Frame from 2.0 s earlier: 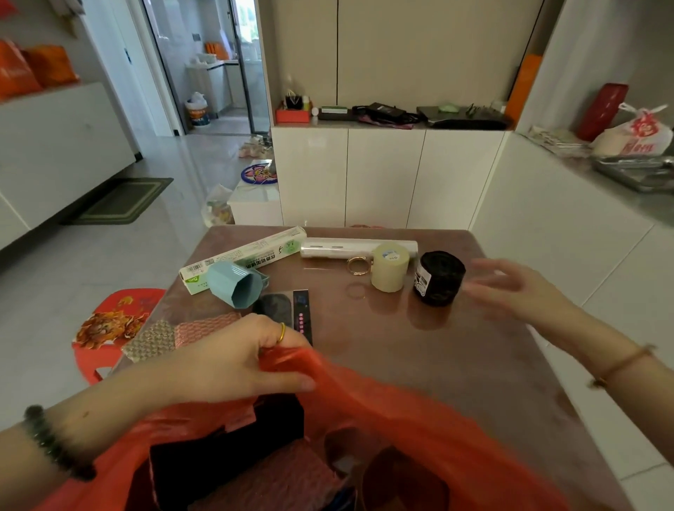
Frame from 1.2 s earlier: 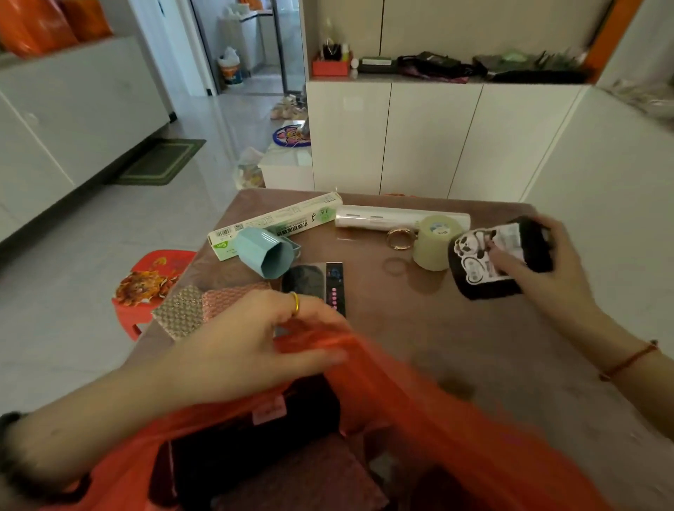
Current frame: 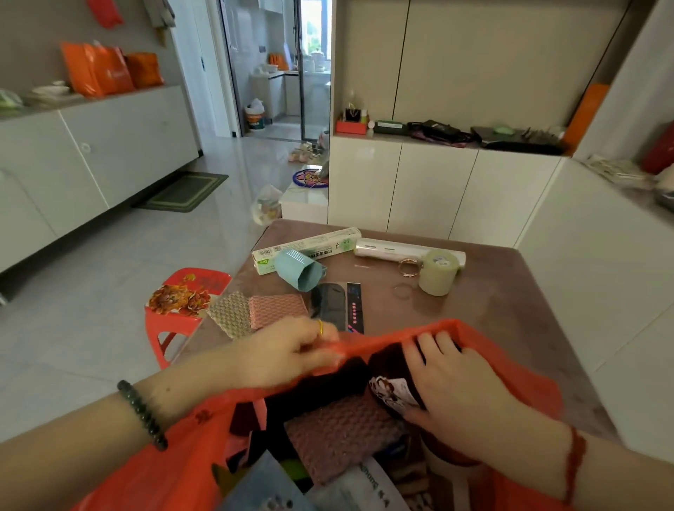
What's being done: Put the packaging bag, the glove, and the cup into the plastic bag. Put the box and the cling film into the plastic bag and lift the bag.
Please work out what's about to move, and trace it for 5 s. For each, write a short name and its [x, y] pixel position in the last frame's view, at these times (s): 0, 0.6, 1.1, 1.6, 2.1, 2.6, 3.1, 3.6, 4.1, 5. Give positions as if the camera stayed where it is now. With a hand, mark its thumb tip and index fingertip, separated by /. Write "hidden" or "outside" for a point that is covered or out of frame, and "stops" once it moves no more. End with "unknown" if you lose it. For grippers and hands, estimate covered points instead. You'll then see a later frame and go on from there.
red plastic bag: [337, 432] [323, 402] [314, 382] stops
black roll with panda label: [400, 381] hidden hidden hidden hidden hidden hidden hidden hidden [384, 383]
flat clear packet with dark pad: [337, 308] [335, 319] [338, 320] [338, 313] [268, 266] [211, 344] [204, 361] [214, 378] [217, 375] [281, 286]
pink scouring pad: [277, 310] [277, 310] [277, 310] [277, 310] [277, 310] [252, 300] [282, 306] [198, 372] [198, 372] [236, 261]
beige scouring pad: [230, 314] [230, 314] [230, 314] [230, 314] [230, 314] [230, 314] [224, 299] hidden hidden hidden
light blue cup: [299, 270] [299, 270] [299, 270] [299, 270] [299, 270] [299, 270] [299, 270] [299, 270] [297, 268] [364, 234]
right hand: [418, 450]/[422, 358] [320, 307]/[347, 296] [326, 325]/[346, 318] [325, 336]/[336, 310] [295, 277]/[277, 267] [212, 323]/[208, 319] [250, 291]/[255, 289] [223, 309]/[231, 283] [282, 296]/[283, 275] [367, 226]/[369, 205]

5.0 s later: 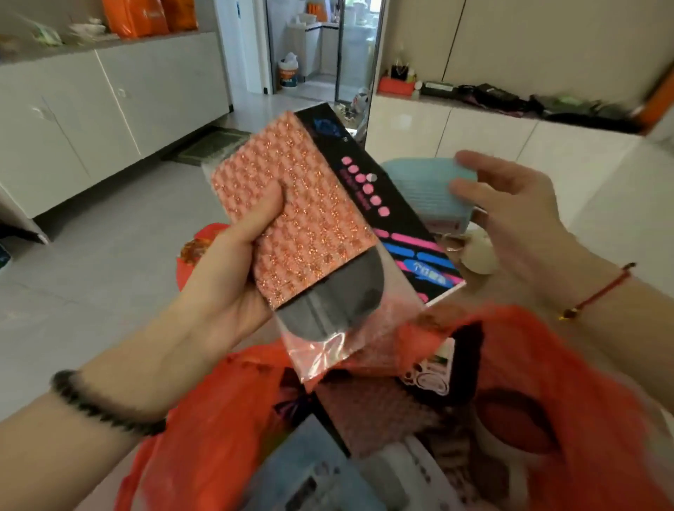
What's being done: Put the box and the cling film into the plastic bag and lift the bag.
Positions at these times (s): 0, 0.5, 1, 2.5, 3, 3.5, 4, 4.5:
red plastic bag: [390, 432] [390, 432] [389, 463] [400, 356] [387, 373] [365, 401] [387, 403] [415, 322]
flat clear packet with dark pad: [337, 242] [431, 452] [409, 452] [409, 452] [409, 452] [409, 452] hidden hidden
pink scouring pad: [295, 209] [455, 492] outside stops
light blue cup: [430, 195] [664, 338] [459, 396] hidden hidden [268, 411] stops
pale green cup with gold ring handle: [479, 253] [479, 253] [479, 253] hidden hidden [531, 283] [370, 371] hidden
left hand: [287, 196]/[324, 196] [486, 488]/[454, 445] [313, 440]/[281, 343] unknown
right hand: [446, 181]/[454, 156] outside [507, 474]/[501, 412] unknown

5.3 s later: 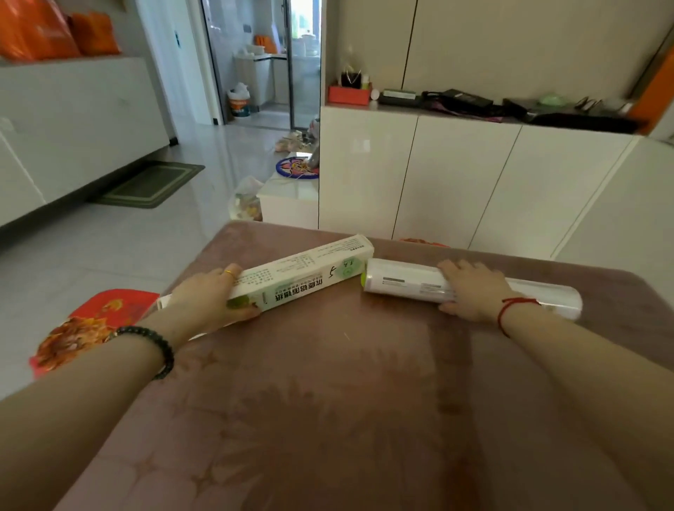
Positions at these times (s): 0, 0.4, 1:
long white and green box: [269, 287] [263, 346] hidden
cling film roll: [469, 289] [513, 395] hidden
left hand: [260, 306]/[241, 273] [271, 369]/[240, 354] unknown
right hand: [436, 305]/[438, 262] [445, 376]/[465, 340] unknown

